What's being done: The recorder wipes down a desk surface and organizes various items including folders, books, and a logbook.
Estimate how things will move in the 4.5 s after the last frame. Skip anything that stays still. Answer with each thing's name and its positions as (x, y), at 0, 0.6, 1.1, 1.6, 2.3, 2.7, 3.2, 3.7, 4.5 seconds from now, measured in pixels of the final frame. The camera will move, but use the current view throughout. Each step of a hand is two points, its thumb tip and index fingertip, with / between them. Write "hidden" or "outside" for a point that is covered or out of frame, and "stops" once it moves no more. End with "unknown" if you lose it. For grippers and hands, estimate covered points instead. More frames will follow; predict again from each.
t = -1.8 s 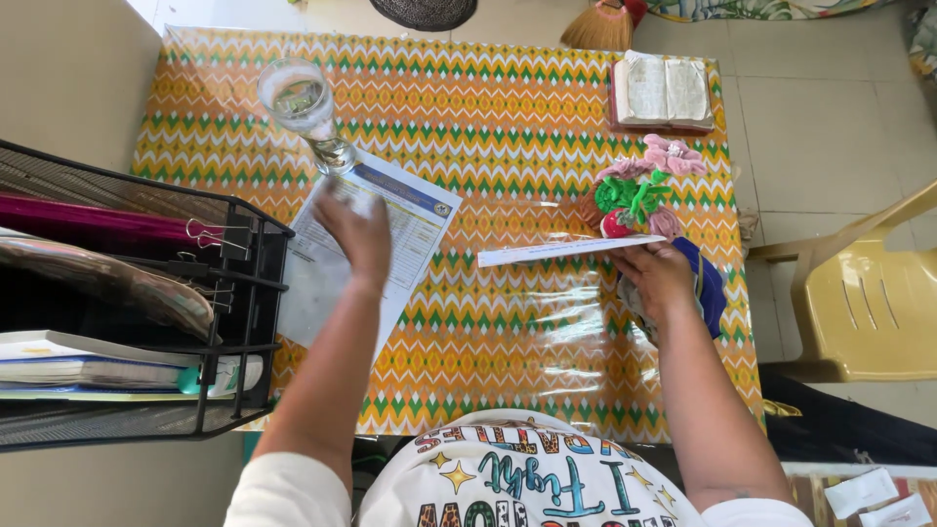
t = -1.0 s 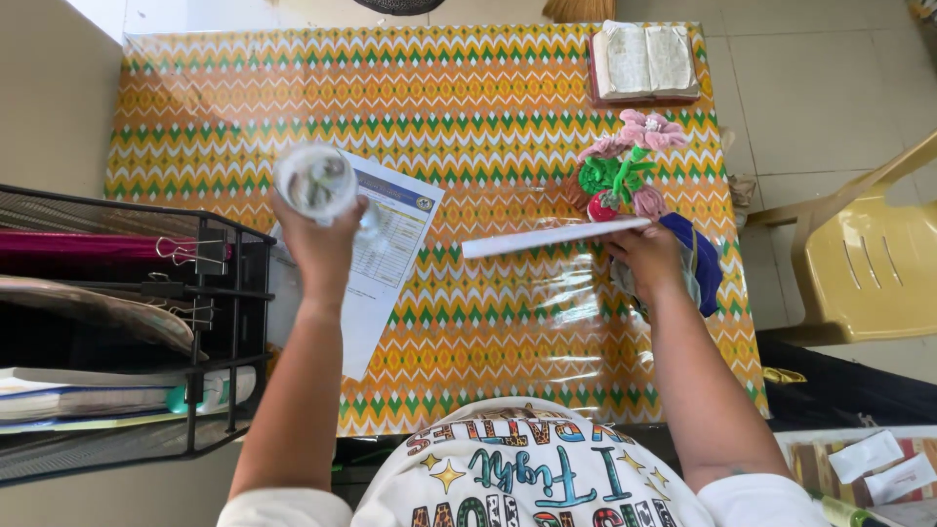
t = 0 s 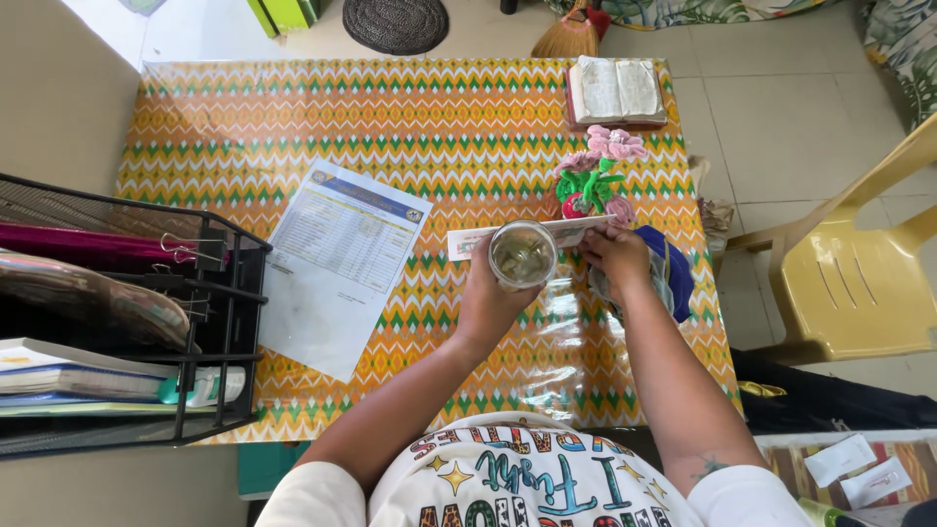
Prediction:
clear glass vase: (521, 259) (554, 251) stops
white printed sign card: (545, 233) (535, 233) (573, 219) stops
purple, grey and pink cleaning cloth: (657, 274) (657, 274) (635, 263) (727, 232) (645, 262) (762, 239) (770, 130) (700, 91) (714, 259)
left hand: (543, 284)/(496, 234) (506, 319)/(451, 259) (486, 321)/(448, 277) (528, 355)/(525, 320) (560, 348)/(567, 321) (596, 372)/(610, 350) (590, 380)/(601, 356) (592, 389)/(599, 368) (601, 370)/(612, 350)
right hand: (589, 233)/(584, 229) (585, 238)/(580, 227) (624, 259)/(656, 222) (685, 265)/(714, 225) (640, 304)/(645, 285) (730, 259)/(739, 243) (735, 133)/(741, 126) (700, 114)/(702, 86) (701, 274)/(740, 230)

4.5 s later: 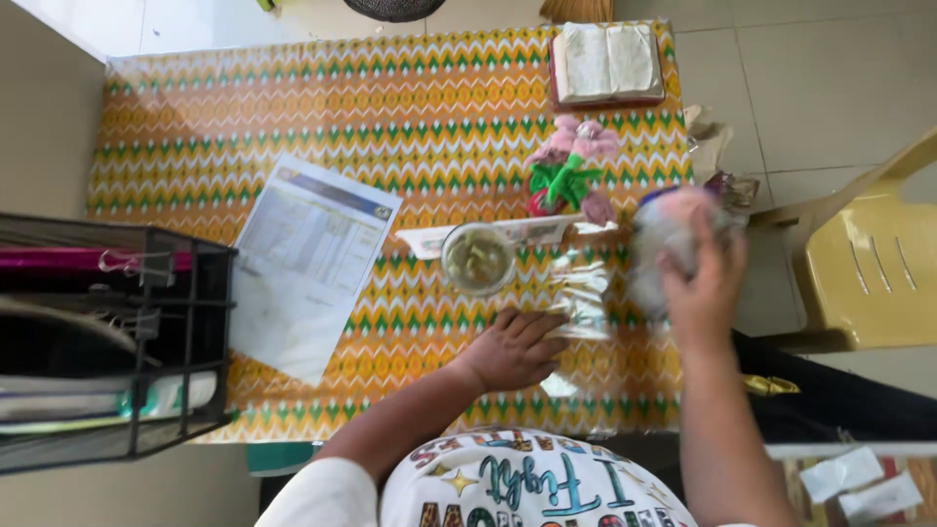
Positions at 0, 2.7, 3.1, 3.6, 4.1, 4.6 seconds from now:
purple, grey and pink cleaning cloth: (675, 242) (311, 12) (349, 179) (700, 265) (689, 341) (776, 441)
left hand: (555, 364)/(565, 343) (411, 398)/(402, 387) (389, 352)/(372, 315) (430, 342)/(414, 306) (570, 383)/(581, 345) (728, 408)/(745, 386)
right hand: (660, 259)/(696, 212) (273, 55)/(253, 30) (353, 212)/(335, 171) (683, 282)/(689, 281) (691, 380)/(686, 363) (759, 482)/(763, 449)

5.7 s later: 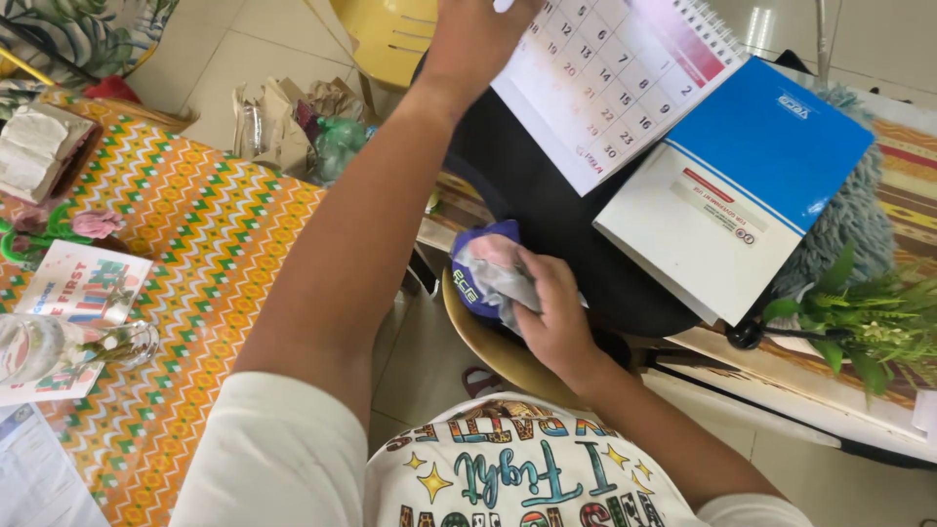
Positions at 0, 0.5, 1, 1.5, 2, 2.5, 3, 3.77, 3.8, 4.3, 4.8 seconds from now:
purple, grey and pink cleaning cloth: (492, 271) (583, 233) (424, 224) (390, 253) (381, 184) (286, 393) (386, 251) (404, 335) (403, 340) (405, 344) (419, 315)
spiral desk calendar: (611, 109) (616, 77) (368, 166) (227, 304) (261, 385) (294, 488) (328, 474) (258, 288) (258, 287) (254, 271) (237, 269)
right hand: (516, 301)/(519, 252) (590, 267)/(631, 211) (425, 286)/(418, 273) (378, 324)/(362, 318) (376, 246)/(358, 241) (343, 421)/(287, 452) (382, 290)/(360, 284) (419, 343)/(395, 326) (418, 350)/(394, 334) (417, 351)/(394, 336) (438, 332)/(414, 314)

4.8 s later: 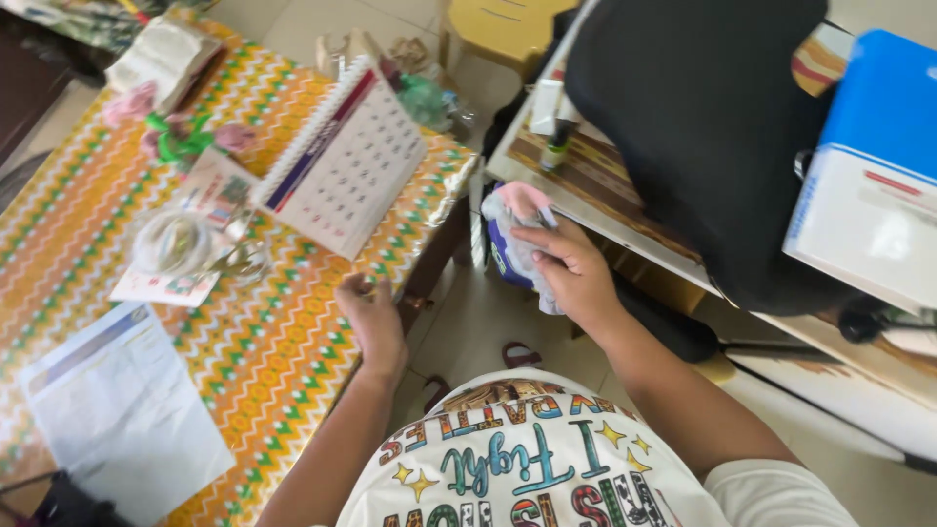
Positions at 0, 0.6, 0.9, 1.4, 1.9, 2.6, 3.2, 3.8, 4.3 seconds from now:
purple, grey and pink cleaning cloth: (520, 239) outside outside (793, 40) (572, 60) (581, 183) (538, 238) (421, 113) (432, 168)
blue and white record book: (871, 176) (871, 176) outside (763, 150) (533, 214) (474, 251) (459, 259) (402, 249) (405, 236)
left hand: (376, 271)/(352, 272) (849, 203)/(814, 198) (845, 194)/(840, 184) (625, 264)/(629, 211) (481, 331)/(478, 273) (391, 344)/(423, 294) (413, 313)/(393, 251) (426, 270)/(425, 220) (337, 334)/(352, 282)
right hand: (534, 259)/(515, 236) outside outside (688, 117)/(720, 39) (534, 133)/(527, 70) (575, 122)/(547, 112) (525, 176)/(498, 153) (424, 149)/(394, 116) (395, 215)/(365, 202)

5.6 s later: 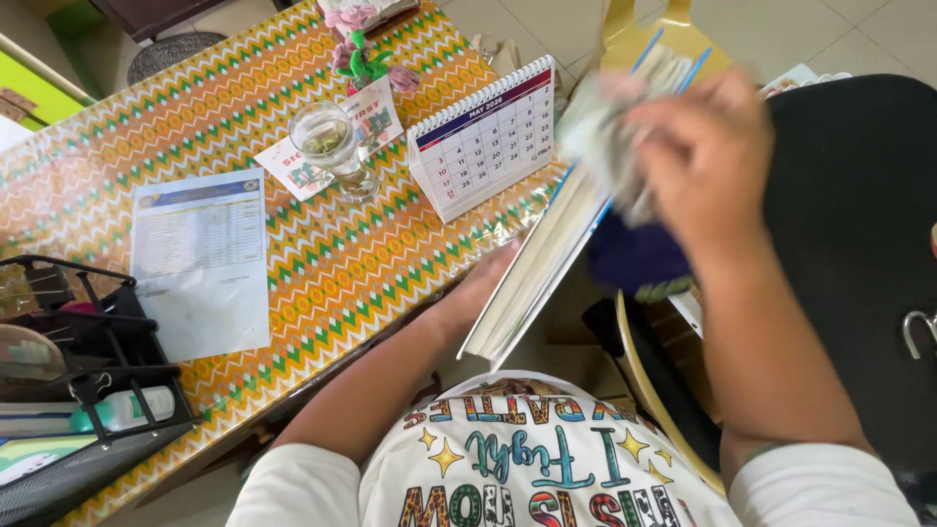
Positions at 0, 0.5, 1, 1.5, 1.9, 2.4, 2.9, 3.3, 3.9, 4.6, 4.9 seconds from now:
purple, grey and pink cleaning cloth: (622, 176) (635, 233) (588, 239) (544, 245) hidden hidden hidden (454, 358) (393, 317) (382, 322) (376, 318)
blue and white record book: (564, 227) (516, 224) (478, 298) (436, 288) (464, 311) (424, 280) (360, 337) (241, 355) (102, 179) (176, 138) (235, 154)
left hand: (519, 242)/(554, 244) (464, 233)/(536, 260) (357, 243)/(397, 225) (311, 353)/(335, 290) (325, 319)/(326, 277) (304, 310)/(315, 286) (259, 397)/(268, 364) (197, 462)/(209, 425) (94, 249)/(106, 224) (188, 178)/(186, 179) (237, 190)/(245, 184)
right hand: (650, 142)/(642, 119) (672, 139)/(648, 135) (584, 225)/(555, 221) (526, 226)/(498, 219) (559, 218)/(526, 183) (529, 185)/(508, 188) (444, 214)/(418, 224) (382, 243)/(350, 263) (378, 290)/(376, 303) (353, 308)/(347, 282) (354, 310)/(348, 284)

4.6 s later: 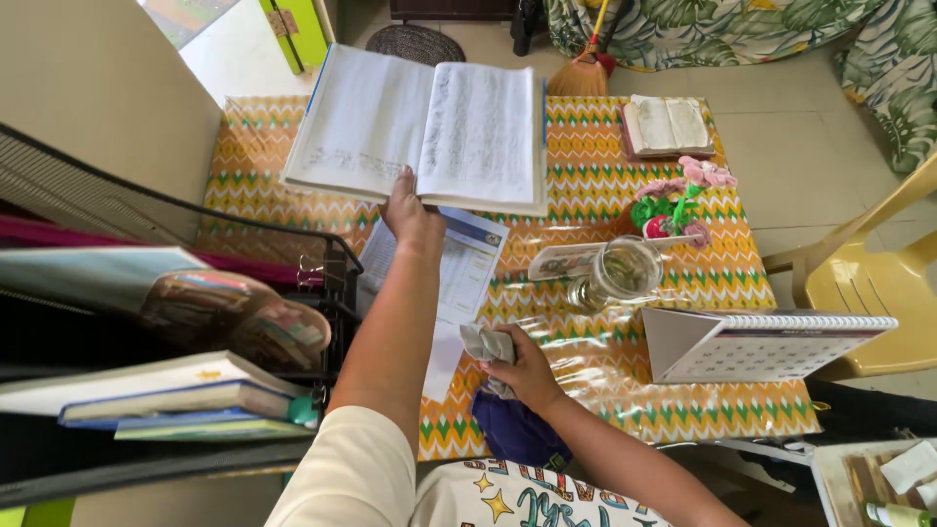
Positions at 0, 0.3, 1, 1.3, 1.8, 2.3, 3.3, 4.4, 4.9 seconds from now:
purple, grey and pink cleaning cloth: (505, 392) (503, 386) (506, 389) (503, 402) (537, 416) (759, 519) outside outside outside
blue and white record book: (422, 132) (450, 161) (467, 161) (463, 164) (478, 166) (478, 166) hidden hidden hidden
left hand: (407, 168)/(400, 164) (430, 191)/(436, 185) (474, 229)/(462, 193) (484, 234)/(480, 206) (476, 196)/(469, 186) (741, 479)/(772, 455) outside outside outside
right hand: (485, 364)/(490, 334) (487, 367)/(491, 337) (491, 366)/(497, 337) (487, 381)/(494, 349) (526, 400)/(539, 361) (656, 480)/(663, 451) outside outside outside

